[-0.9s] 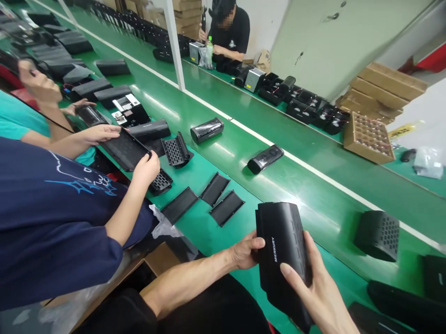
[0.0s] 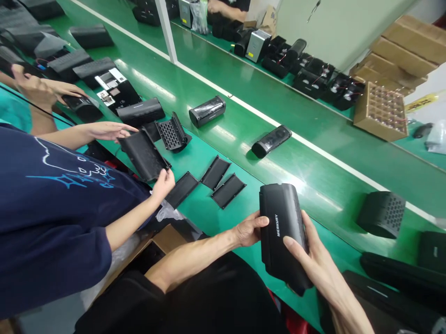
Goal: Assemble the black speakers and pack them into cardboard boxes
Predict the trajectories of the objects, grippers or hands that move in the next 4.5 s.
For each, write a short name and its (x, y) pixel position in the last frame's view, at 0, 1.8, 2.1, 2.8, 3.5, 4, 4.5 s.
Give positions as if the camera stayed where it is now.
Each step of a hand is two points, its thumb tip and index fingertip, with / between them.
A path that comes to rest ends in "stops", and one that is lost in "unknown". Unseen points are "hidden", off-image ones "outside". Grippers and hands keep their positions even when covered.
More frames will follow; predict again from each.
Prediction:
black speaker body: (284, 234) (287, 252) (280, 235) (293, 253) (283, 252) (279, 248) (321, 193)
curved black grille panel: (263, 232) (288, 251) (281, 235) (287, 266) (279, 257) (277, 252) (326, 194)
left hand: (270, 218)/(274, 213) (192, 197)/(186, 198) (250, 214)/(250, 209) (243, 237)/(242, 220) (246, 231)/(244, 221) (248, 227)/(244, 223) (233, 177)/(231, 176)
right hand: (286, 233)/(302, 212) (279, 257)/(275, 257) (277, 249)/(266, 245) (284, 276)/(285, 255) (279, 261)/(274, 255) (274, 268)/(271, 257) (329, 204)/(316, 203)

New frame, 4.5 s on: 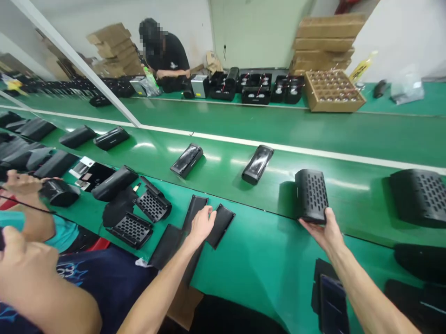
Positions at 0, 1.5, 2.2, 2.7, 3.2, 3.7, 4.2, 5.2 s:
black speaker body: (311, 196) (333, 203) stops
curved black grille panel: (317, 195) (339, 202) stops
curved black grille panel: (220, 225) (267, 291) (266, 305) (267, 317) (263, 310) stops
left hand: (215, 213)/(215, 211) (241, 256)/(237, 262) (238, 276)/(231, 278) (240, 290)/(229, 288) (237, 282)/(229, 284) (237, 283)/(232, 284) (237, 284)/(236, 281) (239, 286)/(231, 283)
right hand: (327, 204)/(316, 205) (298, 287)/(291, 281) (296, 297)/(290, 291) (294, 309)/(289, 299) (288, 300)/(285, 299) (289, 301)/(286, 298) (288, 303)/(287, 299) (292, 299)/(287, 296)

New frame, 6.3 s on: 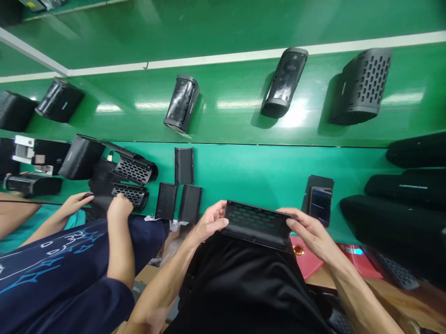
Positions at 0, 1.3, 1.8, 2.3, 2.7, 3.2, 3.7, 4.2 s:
black speaker body: (284, 83) hidden hidden (277, 217) (257, 218) (250, 202) (265, 208) (264, 239)
curved black grille panel: (256, 225) (214, 203) (212, 202) (235, 216) (229, 223) (230, 208) (241, 203) (258, 250)
left hand: (229, 221)/(231, 211) (194, 202)/(218, 188) (189, 198)/(224, 179) (227, 217)/(254, 191) (228, 221)/(246, 189) (225, 206)/(245, 178) (226, 203)/(235, 183) (231, 230)/(234, 199)

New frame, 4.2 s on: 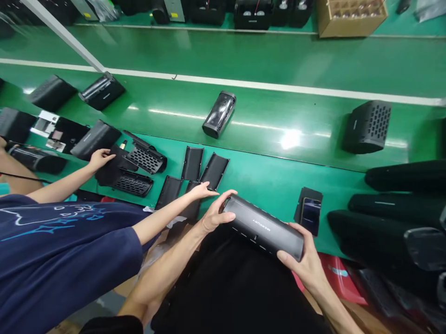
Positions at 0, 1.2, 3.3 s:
curved black grille panel: (255, 243) (265, 247) (262, 220)
left hand: (234, 219)/(237, 195) (239, 236)/(234, 198) (241, 196)/(241, 201)
right hand: (278, 249)/(288, 226) (288, 251)/(294, 227) (276, 219)/(273, 224)

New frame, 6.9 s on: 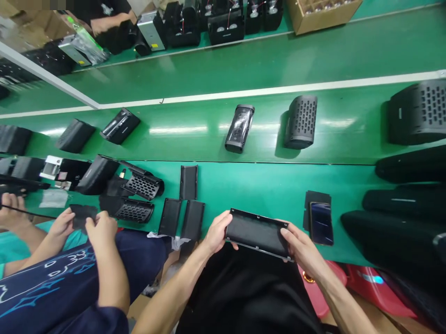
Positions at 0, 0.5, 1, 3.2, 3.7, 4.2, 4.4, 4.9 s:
black speaker body: (239, 128) (239, 128) (239, 128) (253, 125) (294, 110) (366, 252) (316, 247) (246, 240)
curved black grille panel: (259, 235) (258, 237) (257, 241) (216, 203) (205, 209) (226, 208) (251, 215) (243, 210)
left hand: (235, 214)/(238, 218) (234, 220)/(240, 216) (232, 233)/(237, 218) (195, 206)/(216, 193) (182, 209)/(209, 187) (215, 200)/(241, 193) (234, 215)/(258, 207) (237, 224)/(256, 198)
right hand: (277, 228)/(272, 226) (281, 229)/(272, 223) (283, 234)/(277, 221) (250, 140)/(265, 136) (321, 138)/(313, 124) (341, 241)/(314, 186) (300, 230)/(311, 188) (259, 225)/(275, 185)

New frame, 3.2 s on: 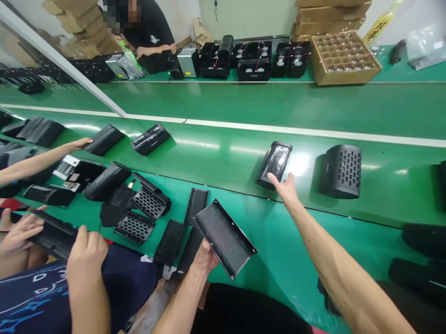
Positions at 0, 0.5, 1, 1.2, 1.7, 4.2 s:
black speaker body: (275, 164) (345, 177) outside outside outside outside
curved black grille panel: (224, 238) (214, 247) (242, 258) (269, 280) (249, 269) outside
left hand: (206, 244)/(227, 228) (192, 247)/(221, 222) (229, 244)/(256, 236) (251, 270)/(276, 260) (255, 284)/(274, 249) (239, 310)/(233, 254)
right hand: (269, 176)/(282, 172) (359, 205)/(344, 182) outside/(348, 256) (333, 316)/(340, 252) (277, 287)/(297, 238) outside/(312, 304)

